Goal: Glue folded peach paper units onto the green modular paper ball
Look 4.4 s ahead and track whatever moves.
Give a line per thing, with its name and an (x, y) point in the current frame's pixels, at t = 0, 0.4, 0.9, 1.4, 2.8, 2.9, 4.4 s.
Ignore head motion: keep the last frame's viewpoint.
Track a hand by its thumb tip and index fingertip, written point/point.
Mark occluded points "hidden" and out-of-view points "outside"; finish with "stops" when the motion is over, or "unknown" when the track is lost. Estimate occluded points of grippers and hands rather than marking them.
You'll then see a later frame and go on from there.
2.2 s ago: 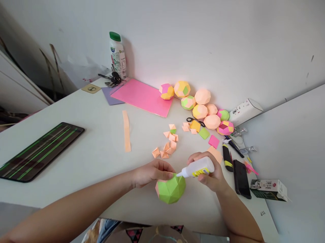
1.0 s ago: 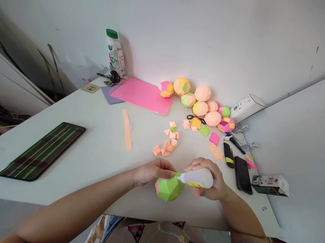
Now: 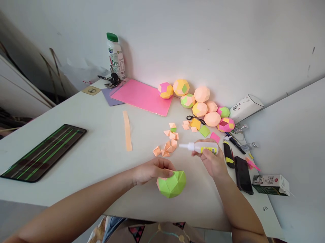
white glue bottle with yellow label: (202, 147) (188, 145) (192, 146) stops
left hand: (176, 175)/(174, 177) (173, 172)/(171, 175) (171, 180)/(173, 181) (170, 184)/(171, 185) (169, 182)/(170, 184) (168, 182)/(169, 183) (171, 184)/(168, 183)
right hand: (203, 150)/(204, 145) (189, 149)/(194, 152) (179, 177)/(177, 174) (178, 185)/(175, 178) (182, 184)/(180, 185) (182, 184)/(181, 185) (176, 183)/(175, 179)

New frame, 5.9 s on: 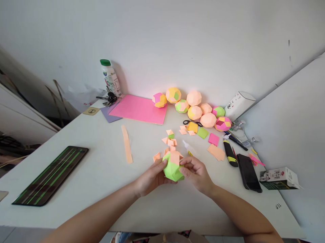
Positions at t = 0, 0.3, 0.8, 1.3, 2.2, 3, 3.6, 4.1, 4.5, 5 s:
green and peach unfinished paper ball: (174, 167) (172, 165) (177, 170) (172, 176) (160, 169) (176, 166) (176, 167) (175, 170) (172, 169) (174, 173)
left hand: (168, 158)/(180, 158) (168, 161)/(175, 155) (171, 165)/(172, 155) (170, 159)/(183, 166) (165, 161)/(178, 166) (164, 156)/(184, 159) (171, 165)/(177, 156) (175, 184)/(173, 156) (174, 174)/(168, 156) (157, 158)/(160, 154)
right hand: (181, 168)/(181, 166) (181, 169)/(182, 165) (183, 163)/(186, 164) (193, 162)/(182, 157) (190, 169)/(189, 179) (180, 175)/(178, 177) (181, 173)/(178, 180) (181, 174)/(182, 181) (179, 164)/(177, 172) (181, 167)/(184, 176)

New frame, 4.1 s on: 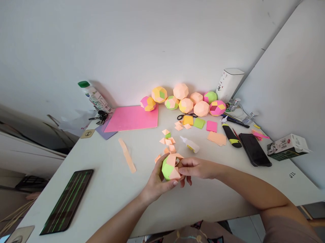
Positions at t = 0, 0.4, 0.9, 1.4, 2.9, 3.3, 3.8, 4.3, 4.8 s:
white glue bottle with yellow label: (190, 145) (190, 145) (190, 145) (190, 145) (182, 160) (181, 159) (181, 159) (184, 158) (193, 157)
folded peach paper unit: (157, 159) (157, 159) (157, 159) (158, 159) (171, 173) (168, 170) (169, 170) (169, 171) (170, 177)
left hand: (176, 181)/(170, 154) (176, 171)/(168, 154) (158, 160)/(160, 155) (157, 160)/(158, 160) (171, 175)/(171, 174) (169, 170)/(169, 174) (170, 172)/(169, 175) (168, 171)/(172, 177) (169, 173)/(170, 183)
right hand: (178, 170)/(182, 176) (177, 160)/(177, 168) (182, 162)/(186, 170) (187, 162)/(193, 168) (183, 165)/(181, 159) (184, 165)/(181, 157) (184, 167)/(181, 158) (186, 168)/(181, 154) (197, 162)/(192, 150)

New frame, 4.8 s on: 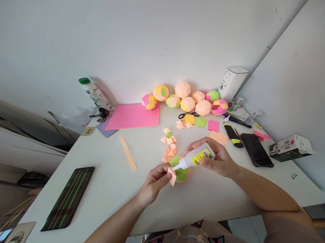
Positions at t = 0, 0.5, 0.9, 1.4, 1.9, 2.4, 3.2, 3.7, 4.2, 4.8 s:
white glue bottle with yellow label: (196, 157) (197, 163) (197, 165) (198, 164) (197, 164) (197, 164) (197, 164) (197, 163) (202, 163) (190, 194)
folded peach paper unit: (172, 176) (175, 185) (177, 188) (176, 188) (176, 188) (176, 188) (175, 187) (175, 187) (169, 169) (170, 168)
left hand: (171, 172)/(171, 182) (174, 179)/(175, 189) (177, 182)/(177, 191) (177, 181)/(177, 190) (176, 181)/(176, 189) (177, 181)/(177, 188) (176, 181)/(176, 189) (175, 180)/(175, 189) (169, 165)/(166, 174) (168, 163)/(166, 174)
right hand: (200, 162)/(195, 150) (200, 174)/(193, 157) (198, 174)/(194, 160) (198, 175)/(193, 160) (196, 173)/(192, 160) (196, 173)/(193, 161) (196, 172)/(192, 160) (196, 171)/(193, 159) (207, 176)/(200, 158) (186, 214)/(189, 198)

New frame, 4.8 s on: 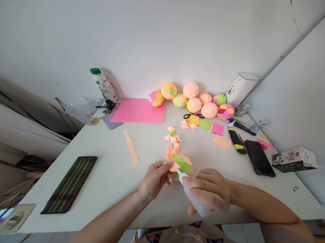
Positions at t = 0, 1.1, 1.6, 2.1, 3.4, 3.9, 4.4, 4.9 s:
green and peach unfinished paper ball: (182, 167) (182, 167) (182, 167) (182, 167) (182, 167) (182, 173) (182, 176) (187, 183)
white glue bottle with yellow label: (195, 194) (192, 190) (193, 189) (195, 139) (205, 137) stops
folded peach paper unit: (174, 167) (174, 165) (174, 165) (173, 165) (196, 161) (199, 164) (195, 167) (193, 164)
left hand: (173, 161)/(169, 171) (172, 160)/(169, 172) (171, 160)/(170, 172) (171, 160)/(168, 171) (187, 194)/(187, 162) (180, 181)/(181, 155) (173, 164)/(185, 161) (178, 175)/(187, 161)
right hand: (189, 213)/(193, 198) (188, 211)/(193, 198) (188, 209)/(193, 195) (198, 149)/(193, 150) (197, 159)/(198, 159) (202, 159)/(202, 161) (199, 162)/(198, 163) (195, 157)/(197, 161)

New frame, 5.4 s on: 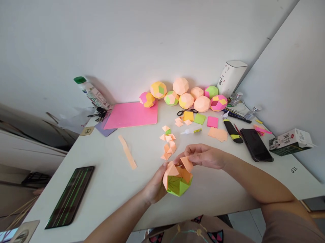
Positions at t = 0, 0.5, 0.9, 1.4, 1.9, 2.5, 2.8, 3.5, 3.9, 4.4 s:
green and peach unfinished paper ball: (178, 178) (181, 176) (181, 179) (178, 178) (178, 178) (176, 178) (176, 178) (170, 175) (160, 179) (166, 184)
folded peach paper unit: (187, 164) (188, 168) (188, 165) (188, 174) (188, 174) (189, 182) (189, 185) (184, 169) (185, 150) (181, 158)
left hand: (167, 160)/(184, 166) (168, 161)/(183, 165) (169, 160)/(188, 170) (168, 157)/(185, 174) (168, 157)/(186, 173) (168, 157)/(184, 172) (168, 157)/(183, 173) (164, 157)/(178, 159) (150, 160)/(171, 155) (158, 165)/(178, 162)
right hand: (188, 157)/(190, 159) (189, 162)/(191, 164) (190, 159)/(192, 160) (190, 167)/(192, 167) (190, 168)/(193, 168) (194, 176)/(195, 176) (194, 179)/(195, 177) (187, 164)/(189, 165) (186, 147)/(189, 149) (182, 152)/(186, 157)

